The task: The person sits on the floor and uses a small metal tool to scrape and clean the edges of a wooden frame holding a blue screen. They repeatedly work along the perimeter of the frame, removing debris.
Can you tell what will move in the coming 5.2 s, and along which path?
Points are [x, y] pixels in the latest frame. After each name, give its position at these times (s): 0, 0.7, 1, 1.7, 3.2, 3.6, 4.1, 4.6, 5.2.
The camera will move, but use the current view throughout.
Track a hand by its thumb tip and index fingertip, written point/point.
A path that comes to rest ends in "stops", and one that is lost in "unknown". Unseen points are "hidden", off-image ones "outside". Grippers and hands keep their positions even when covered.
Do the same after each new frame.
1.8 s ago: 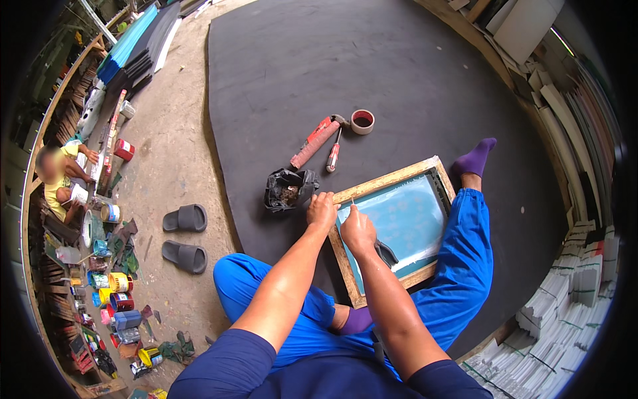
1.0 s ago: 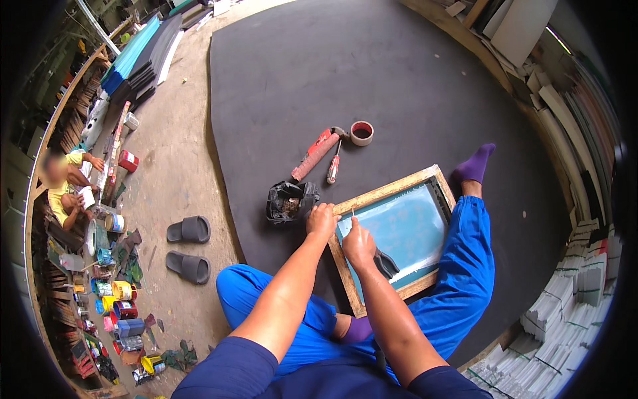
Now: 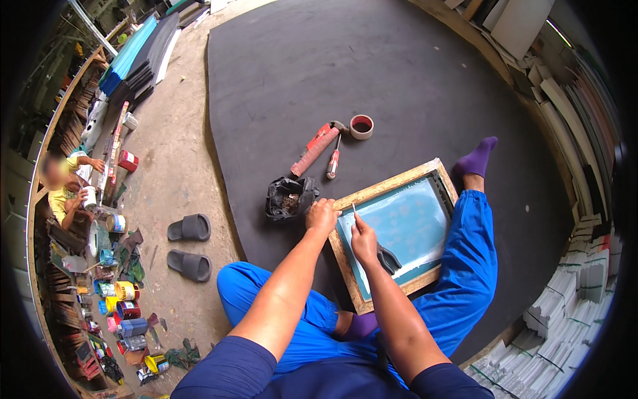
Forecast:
left hand: [338, 214]/[331, 202] [337, 214]/[329, 203] [336, 215]/[329, 203] [344, 212]/[335, 200] [338, 227]/[329, 194] [338, 224]/[329, 197] [342, 214]/[335, 203] stops
right hand: [352, 225]/[355, 211] [348, 227]/[350, 214] [353, 228]/[354, 215] [364, 220]/[362, 209] [364, 218]/[365, 204] [365, 215]/[361, 208] [363, 220]/[360, 210] [361, 225]/[359, 212] [364, 218]/[361, 207]

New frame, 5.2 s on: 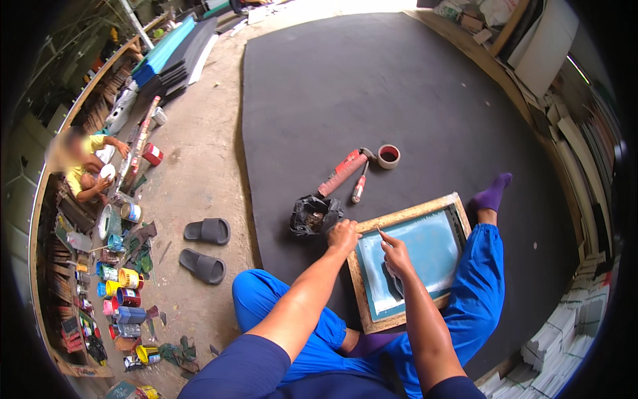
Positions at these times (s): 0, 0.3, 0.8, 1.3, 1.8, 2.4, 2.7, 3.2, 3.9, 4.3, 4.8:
right hand: [382, 243]/[381, 232] [385, 246]/[386, 235] [387, 242]/[387, 230] [387, 244]/[385, 233] [389, 238]/[387, 228] [389, 238]/[387, 225] [389, 240]/[385, 227] [387, 238]/[384, 227] [390, 233]/[385, 228] [395, 237]/[393, 227] [390, 236]/[390, 225]

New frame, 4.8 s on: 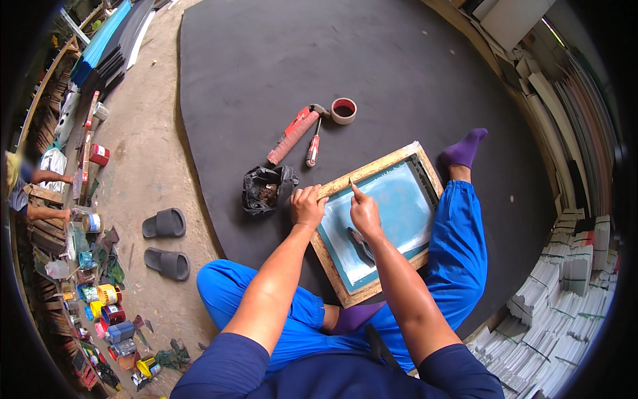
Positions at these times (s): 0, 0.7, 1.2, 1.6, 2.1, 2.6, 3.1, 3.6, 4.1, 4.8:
small metal scraping tool: [353, 186] [357, 183] [355, 181] [357, 183] [353, 184] [356, 181] [363, 177] stops
right hand: [355, 198]/[354, 185] [362, 197]/[360, 185] [359, 191]/[356, 183] [362, 198]/[359, 181] [360, 194]/[356, 184] [365, 191]/[360, 183] [370, 191]/[367, 179] [368, 193]/[366, 182] [367, 194]/[368, 179] [373, 182]/[366, 178]

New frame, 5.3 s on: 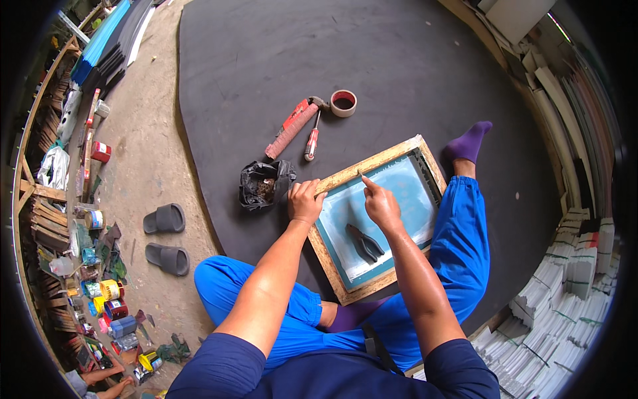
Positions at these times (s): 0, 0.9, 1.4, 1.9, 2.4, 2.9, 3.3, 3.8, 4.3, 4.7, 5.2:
small metal scraping tool: [362, 177] [358, 173] [357, 177] [358, 174] [362, 178] [360, 180] [354, 183] stops
right hand: [368, 190]/[366, 178] [360, 188]/[360, 176] [359, 191]/[357, 178] [361, 188]/[362, 173] [368, 191]/[365, 181] [367, 194]/[364, 183] [360, 198]/[357, 187] [360, 199]/[357, 187] [356, 198]/[354, 186] [356, 201]/[356, 189] [356, 196]/[358, 181]

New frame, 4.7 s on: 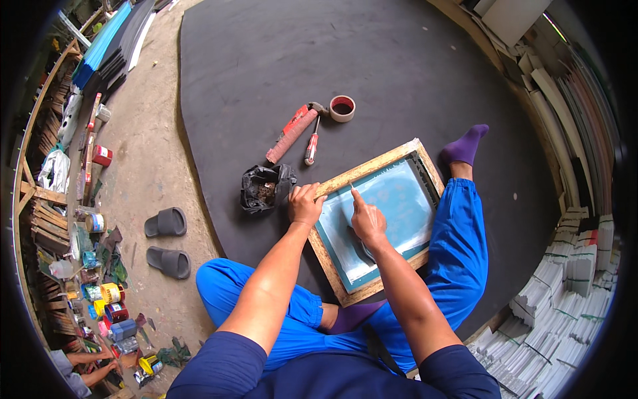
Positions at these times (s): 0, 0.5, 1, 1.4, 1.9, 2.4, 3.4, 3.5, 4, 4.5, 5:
wooden frame with blue screen: [376, 220] [379, 222] [375, 221] [376, 221] [365, 211] [366, 213] [362, 220] stops
small metal scraping tool: [352, 189] [355, 186] [356, 188] [345, 188] [322, 193] [331, 202] [327, 204] stops
left hand: [325, 198]/[318, 184] [328, 197]/[322, 183] [325, 198]/[319, 184] [327, 195]/[320, 182] [307, 208]/[297, 198] [305, 219]/[296, 208] [308, 232]/[294, 224] stops
right hand: [356, 205]/[356, 193] [356, 200]/[358, 185] [360, 199]/[358, 188] [348, 201]/[347, 189] [329, 206]/[327, 192] [337, 216]/[335, 200] [337, 217]/[331, 206] stops

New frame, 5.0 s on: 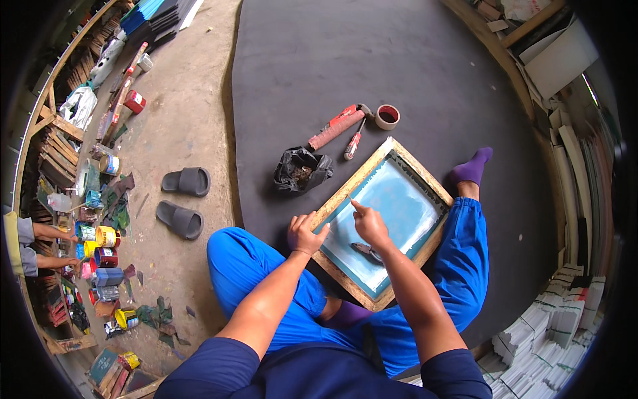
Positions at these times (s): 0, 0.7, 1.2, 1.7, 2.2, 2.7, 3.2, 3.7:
left hand: [326, 224]/[314, 212] [325, 224]/[314, 213] [325, 225]/[315, 213] [326, 224]/[316, 213] [333, 217]/[322, 207] stops

